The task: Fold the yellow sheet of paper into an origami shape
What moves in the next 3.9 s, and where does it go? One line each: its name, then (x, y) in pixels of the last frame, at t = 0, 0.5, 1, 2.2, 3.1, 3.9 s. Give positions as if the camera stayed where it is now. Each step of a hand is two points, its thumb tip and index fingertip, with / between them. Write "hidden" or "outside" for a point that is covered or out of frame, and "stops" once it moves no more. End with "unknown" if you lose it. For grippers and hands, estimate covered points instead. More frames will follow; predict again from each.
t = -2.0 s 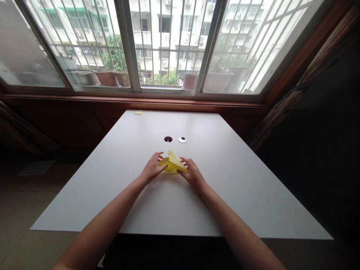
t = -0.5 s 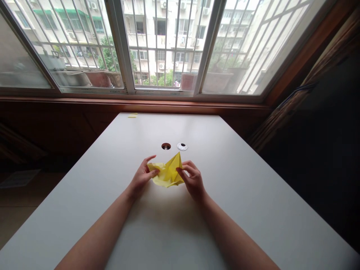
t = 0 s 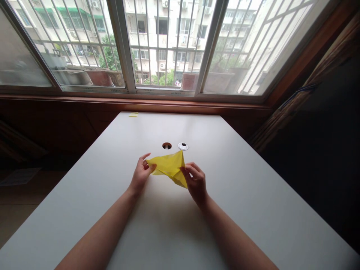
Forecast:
yellow sheet of paper: (170, 167) (167, 176) (165, 176) (171, 177) (172, 172) (175, 170)
left hand: (155, 164)/(150, 154) (162, 174)/(160, 175) (159, 172)/(160, 167) (170, 194)/(179, 192) (164, 187)/(167, 190) (154, 182)/(161, 185)
right hand: (183, 169)/(180, 171) (176, 175)/(172, 173) (179, 171)/(179, 164) (180, 172)/(176, 174) (186, 170)/(185, 162) (191, 168)/(193, 159)

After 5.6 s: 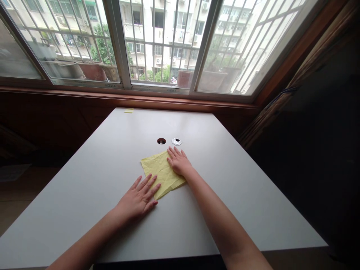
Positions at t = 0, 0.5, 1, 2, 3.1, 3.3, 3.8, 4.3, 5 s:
yellow sheet of paper: (163, 173) (167, 181) (173, 180) (117, 167) (105, 164) stops
left hand: (156, 203)/(161, 185) (155, 180)/(160, 170) (171, 176)/(168, 162) (143, 175)/(146, 166) (129, 174)/(132, 165) (128, 174)/(131, 165) (137, 175)/(139, 166) (157, 199)/(159, 174) (158, 202)/(161, 177)
right hand: (168, 159)/(168, 150) (179, 169)/(180, 159) (181, 170)/(183, 160) (199, 174)/(197, 165) (200, 173)/(197, 166) (201, 175)/(198, 167) (198, 180)/(196, 168) (166, 199)/(164, 175) (163, 202)/(162, 177)

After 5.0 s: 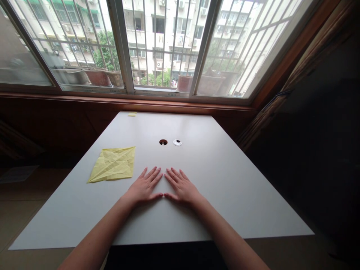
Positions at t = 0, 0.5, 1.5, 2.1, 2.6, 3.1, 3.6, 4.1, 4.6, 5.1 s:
yellow sheet of paper: (114, 164) (114, 164) (114, 164) (114, 164) (114, 164) (114, 164) (114, 164) (113, 164) (130, 166) (164, 179)

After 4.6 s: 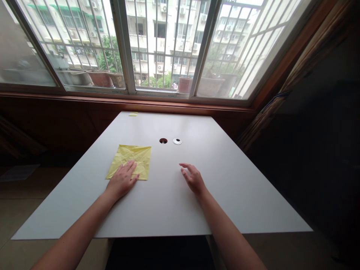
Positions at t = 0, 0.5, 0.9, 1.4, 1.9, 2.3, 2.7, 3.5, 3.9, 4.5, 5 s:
yellow sheet of paper: (130, 162) (164, 174) (170, 173) (167, 164) (165, 163) (163, 159) (162, 158) (164, 159) (166, 159) (165, 158) (164, 154)
left hand: (138, 175)/(137, 164) (172, 196)/(171, 177) (154, 166)/(155, 158) (152, 161)/(149, 146) (151, 161)/(154, 153) (150, 158)/(152, 156) (149, 158)/(152, 157) stops
right hand: (183, 170)/(180, 165) (180, 171)/(178, 163) (183, 167)/(181, 161) (179, 158)/(177, 152) (179, 157)/(179, 151) (184, 156)/(183, 150) (182, 161)/(178, 155) (181, 162)/(175, 159) (182, 160)/(178, 159) stops

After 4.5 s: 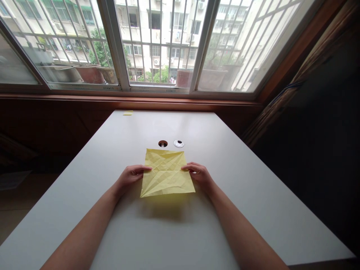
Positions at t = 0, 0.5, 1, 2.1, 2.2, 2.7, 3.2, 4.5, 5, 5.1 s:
left hand: (147, 173)/(151, 170) (147, 172)/(150, 171) (150, 174)/(146, 180) (166, 185)/(169, 171) (163, 181)/(165, 168) (156, 179)/(156, 165) (156, 179)/(155, 165) (165, 189)/(166, 173) (158, 182)/(165, 179) (157, 182)/(163, 179)
right hand: (185, 172)/(182, 170) (185, 173)/(183, 171) (185, 171)/(187, 175) (175, 180)/(172, 168) (174, 181)/(174, 167) (180, 182)/(180, 167) (165, 187)/(165, 170) (172, 188)/(173, 168) (175, 185)/(171, 177) (176, 183)/(172, 178)

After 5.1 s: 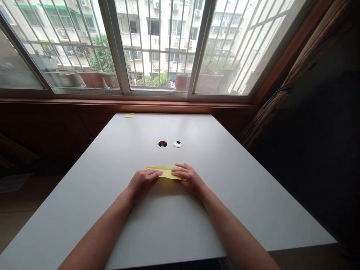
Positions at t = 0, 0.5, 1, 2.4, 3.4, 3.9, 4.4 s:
yellow sheet of paper: (167, 173) (167, 177) (169, 177) (162, 183) (162, 172) (168, 174) (166, 171)
left hand: (158, 177)/(163, 175) (154, 170)/(154, 171) (152, 170)/(154, 165) (146, 174)/(154, 169) (151, 171)/(157, 169) (159, 179)/(163, 175) (159, 177)/(157, 168)
right hand: (175, 179)/(171, 174) (181, 170)/(180, 172) (187, 166)/(189, 157) (178, 177)/(174, 166) (177, 178)/(172, 166) (172, 180)/(169, 175) (172, 179)/(170, 182)

